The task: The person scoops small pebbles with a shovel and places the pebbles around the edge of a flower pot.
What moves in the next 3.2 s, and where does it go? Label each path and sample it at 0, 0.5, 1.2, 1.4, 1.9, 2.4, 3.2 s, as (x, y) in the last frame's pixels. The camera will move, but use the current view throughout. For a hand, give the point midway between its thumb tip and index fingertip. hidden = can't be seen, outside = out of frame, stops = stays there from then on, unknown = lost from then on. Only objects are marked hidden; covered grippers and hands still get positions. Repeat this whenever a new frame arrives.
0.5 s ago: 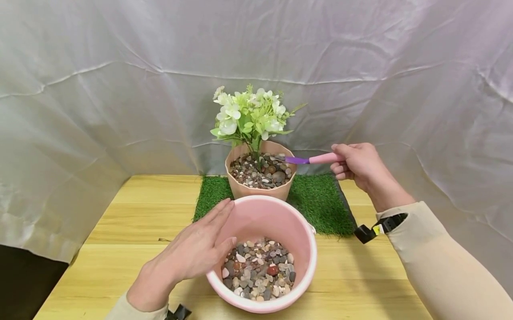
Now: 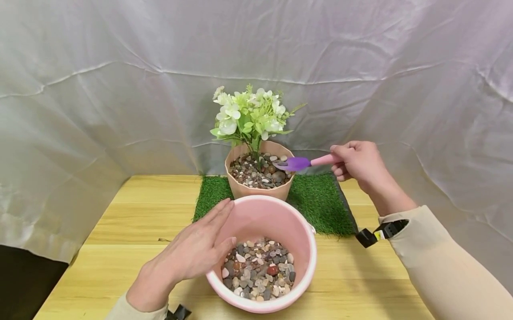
purple shovel with pink handle: (310, 163) (306, 165) (305, 164) (310, 160) (325, 167) (349, 202) hidden
right hand: (330, 152) (322, 155) (321, 153) (329, 149) (351, 159) (374, 198) unknown

